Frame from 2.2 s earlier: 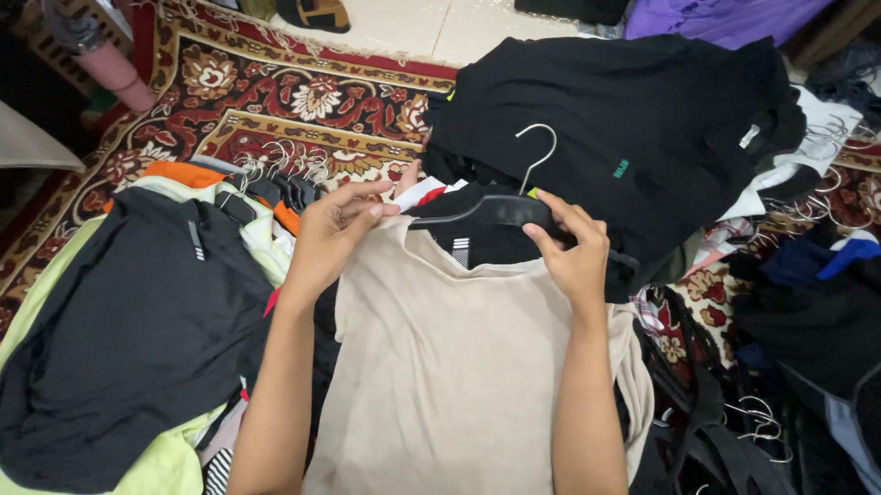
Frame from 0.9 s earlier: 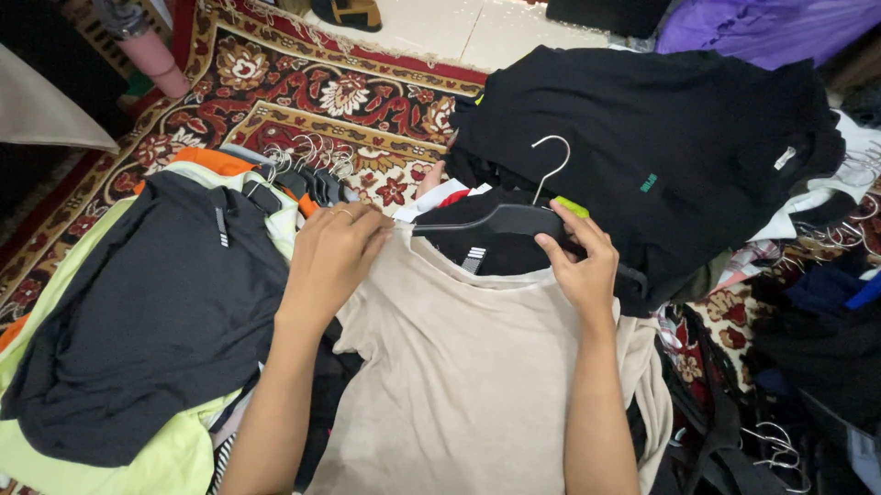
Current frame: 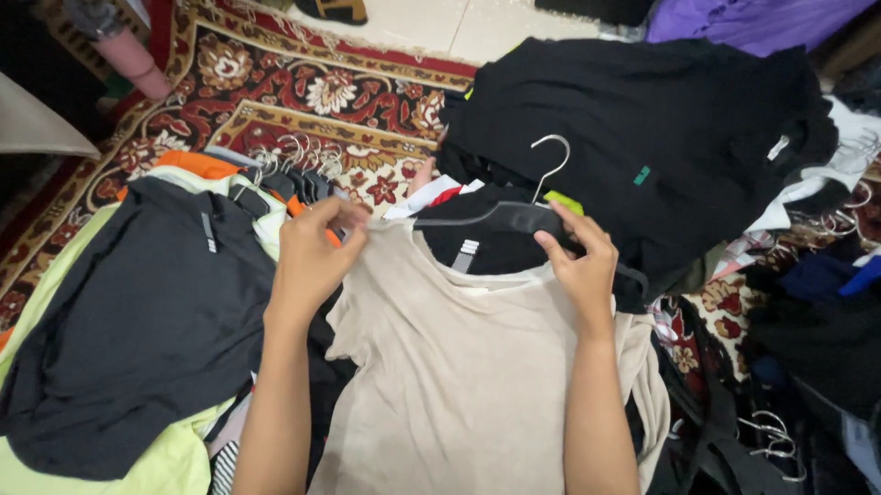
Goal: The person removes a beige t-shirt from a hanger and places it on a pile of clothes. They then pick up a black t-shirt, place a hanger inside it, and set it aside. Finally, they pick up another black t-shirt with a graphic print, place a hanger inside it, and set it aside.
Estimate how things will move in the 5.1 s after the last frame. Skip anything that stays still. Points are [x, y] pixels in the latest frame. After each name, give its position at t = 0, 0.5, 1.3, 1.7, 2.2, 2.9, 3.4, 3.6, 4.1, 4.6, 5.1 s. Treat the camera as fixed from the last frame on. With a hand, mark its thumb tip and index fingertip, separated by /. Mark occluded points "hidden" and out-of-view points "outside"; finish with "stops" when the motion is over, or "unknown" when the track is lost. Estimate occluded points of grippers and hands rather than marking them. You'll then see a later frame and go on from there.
black plastic hanger with metal hook: [523, 217] [530, 217] [530, 216] [529, 214] [526, 213] [525, 220] [514, 231] [527, 229] [559, 209] [548, 210] [540, 217]
left hand: [364, 231]/[370, 220] [399, 228]/[395, 223] [384, 232]/[385, 218] [372, 237]/[373, 226] [365, 242]/[370, 231] [384, 241]/[387, 225] [392, 239]/[395, 234] [372, 217]/[368, 212] [353, 250]/[359, 253] [334, 246]/[333, 250] [356, 228]/[353, 227]
right hand: [531, 234]/[551, 203] [538, 233]/[557, 204] [540, 233]/[558, 204] [539, 231]/[558, 204] [537, 230]/[556, 203] [537, 236]/[552, 208] [521, 245]/[535, 215] [537, 243]/[551, 213] [568, 229]/[589, 201] [560, 228]/[581, 199] [547, 235]/[568, 204]

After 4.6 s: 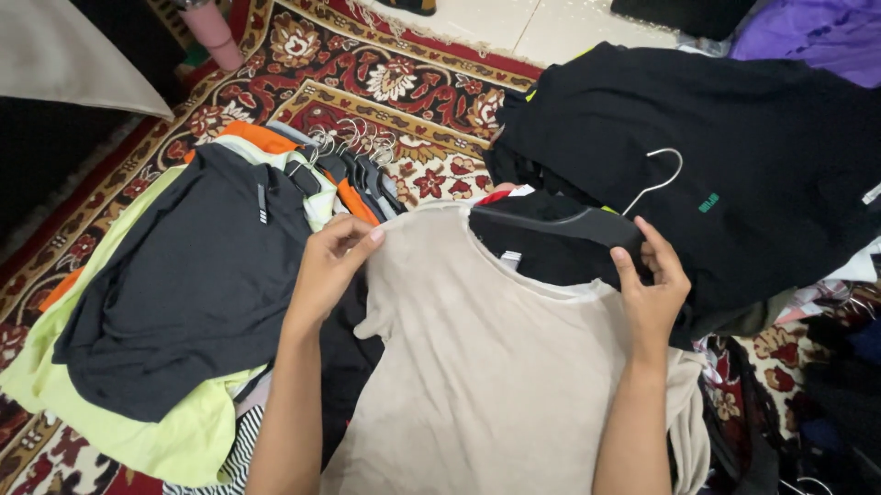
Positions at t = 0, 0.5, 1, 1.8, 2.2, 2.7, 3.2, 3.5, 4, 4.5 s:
black plastic hanger with metal hook: [606, 227] [596, 233] [570, 244] [590, 237] [592, 236] [582, 237] [608, 221] [605, 223] [616, 220] [634, 221]
left hand: [385, 235]/[383, 238] [409, 220]/[407, 219] [407, 223]/[406, 221] [426, 225]/[423, 224] [396, 193]/[398, 195] [433, 204]/[429, 205] [390, 245]/[401, 246] [327, 264]/[331, 256] [329, 294]/[333, 289] [338, 369]/[341, 363]
right hand: [616, 247]/[644, 220] [601, 252]/[628, 223] [575, 262]/[599, 229] [597, 254]/[625, 225] [598, 254]/[625, 226] [588, 254]/[614, 225] [615, 244]/[641, 217] [615, 246]/[640, 219] [627, 246]/[653, 222] [643, 248]/[670, 224]

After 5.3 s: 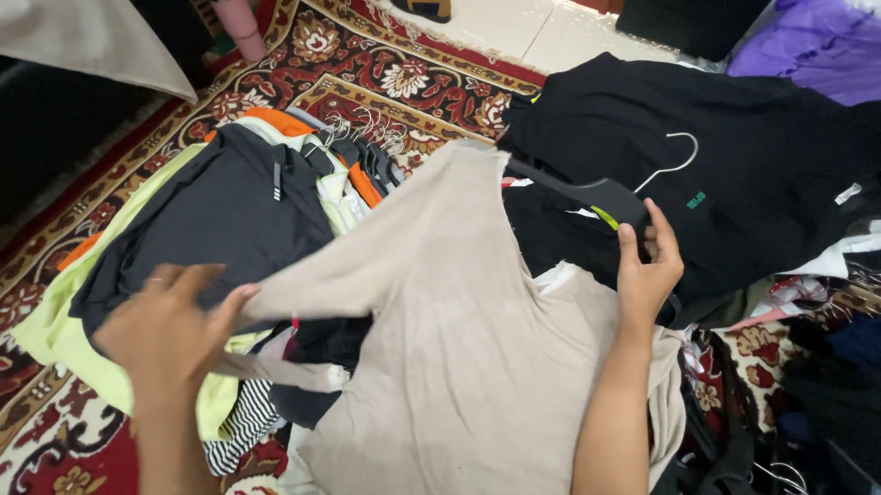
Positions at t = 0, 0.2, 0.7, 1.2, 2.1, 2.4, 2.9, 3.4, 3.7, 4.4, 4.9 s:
beige long-sleeved shirt: [461, 374] [464, 374] [487, 369] [479, 364] [464, 358] [465, 365] [477, 365] [479, 364] [483, 359] [477, 357] [485, 363]
black plastic hanger with metal hook: [617, 199] [601, 204] [577, 211] [577, 206] [585, 213] [566, 208] [535, 223] [539, 216] [519, 195] [470, 183] [473, 211]
left hand: [248, 287]/[217, 271] [339, 243]/[332, 231] [461, 169]/[460, 171] [483, 184]/[486, 177] [385, 147]/[382, 149] [422, 174]/[412, 166] [451, 183]/[449, 175] [492, 211]/[489, 204] [483, 209]/[475, 195] [435, 200]/[435, 190] [447, 221]/[446, 207]
right hand: [624, 224]/[650, 202] [611, 227]/[638, 202] [582, 230]/[607, 203] [582, 226]/[608, 199] [594, 232]/[619, 205] [572, 227]/[598, 201] [545, 238]/[564, 206] [546, 230]/[576, 200] [600, 225]/[614, 222] [580, 278]/[575, 268] [611, 287]/[599, 271]

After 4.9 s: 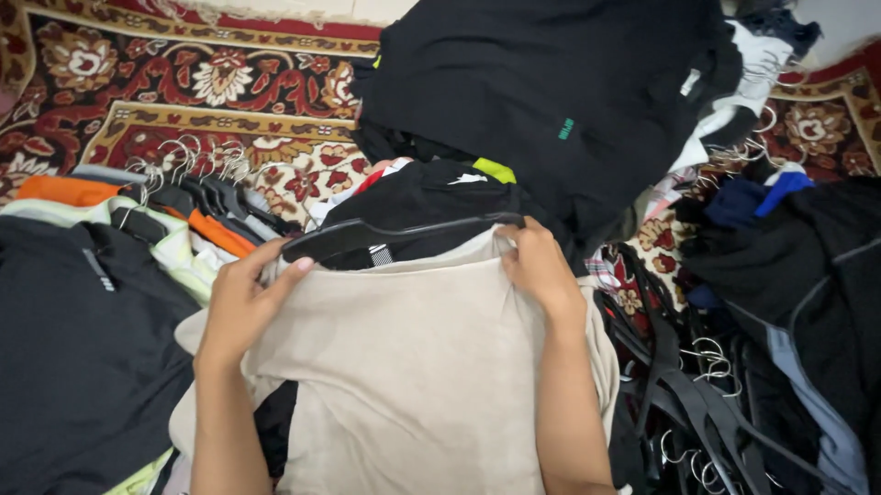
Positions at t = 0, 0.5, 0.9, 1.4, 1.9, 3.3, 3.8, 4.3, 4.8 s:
beige long-sleeved shirt: [413, 392] [424, 399] [422, 425] [422, 420] [427, 424] [384, 394] [357, 371] [370, 411] [372, 421]
black plastic hanger with metal hook: [335, 238] [349, 252] [361, 265] [319, 257] [319, 258] [200, 217] [137, 189] [236, 248] [269, 270]
left hand: [307, 264]/[302, 244] [311, 275]/[309, 256] [323, 290]/[323, 269] [288, 282]/[288, 260] [289, 286]/[290, 265] [178, 252]/[180, 253] [123, 230]/[95, 272] [206, 287]/[192, 266] [225, 304]/[219, 284]
right hand: [513, 252]/[496, 239] [544, 261]/[514, 234] [502, 277]/[478, 236] [545, 258]/[541, 271] [579, 227]/[556, 217] [520, 229]/[509, 153] [550, 231]/[545, 231] [447, 179]/[426, 174] [425, 188]/[424, 211]

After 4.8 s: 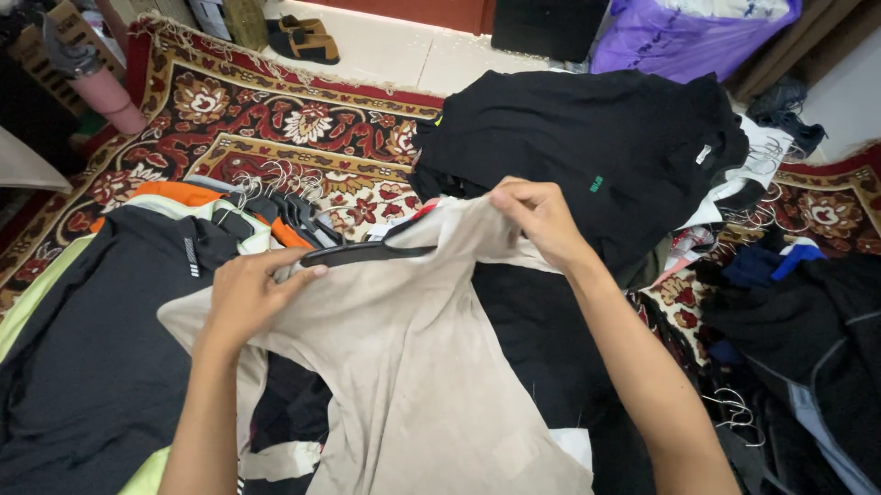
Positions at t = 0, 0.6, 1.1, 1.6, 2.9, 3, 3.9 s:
beige long-sleeved shirt: [420, 385] [416, 377] [416, 386] [412, 394] [406, 395] [410, 397] [387, 354]
black plastic hanger with metal hook: [351, 253] [293, 216] [346, 225] [382, 218] [352, 220] [359, 222] [396, 157]
left hand: [315, 273]/[312, 258] [268, 248]/[268, 241] [317, 249]/[314, 235] [346, 269]/[332, 213] [293, 262]/[288, 254] [299, 261]/[293, 252] [340, 334]/[291, 318]
right hand: [487, 197]/[483, 215] [524, 227]/[524, 224] [471, 232]/[468, 214] [465, 238]/[461, 223] [461, 239]/[455, 227] [456, 245]/[455, 231] [484, 207]/[481, 193]

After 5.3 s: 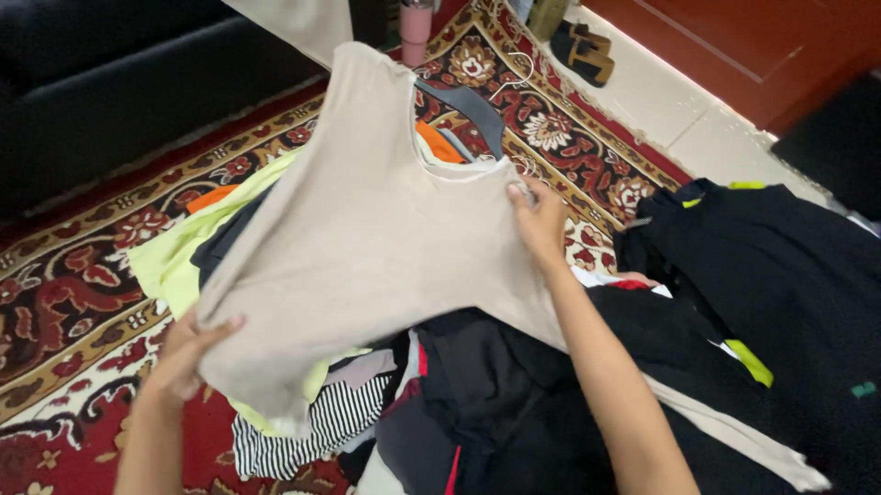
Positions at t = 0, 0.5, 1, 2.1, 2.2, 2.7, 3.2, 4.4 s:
beige long-sleeved shirt: [365, 247] [319, 250] [313, 251] [326, 251] stops
black plastic hanger with metal hook: [476, 110] [434, 148] [456, 167] [459, 175] stops
left hand: [246, 325]/[233, 295] [239, 258]/[213, 242] [310, 287]/[304, 272] [341, 315]/[313, 295] [382, 313]/[359, 287] [642, 330]/[658, 291] [622, 348]/[624, 309] [626, 355]/[617, 345]
right hand: [513, 190]/[518, 175] [460, 197]/[466, 188] [478, 231]/[490, 215] [474, 331]/[466, 317] [492, 350]/[477, 329] [637, 350]/[651, 312] [639, 358]/[642, 330] [732, 397]/[734, 388]

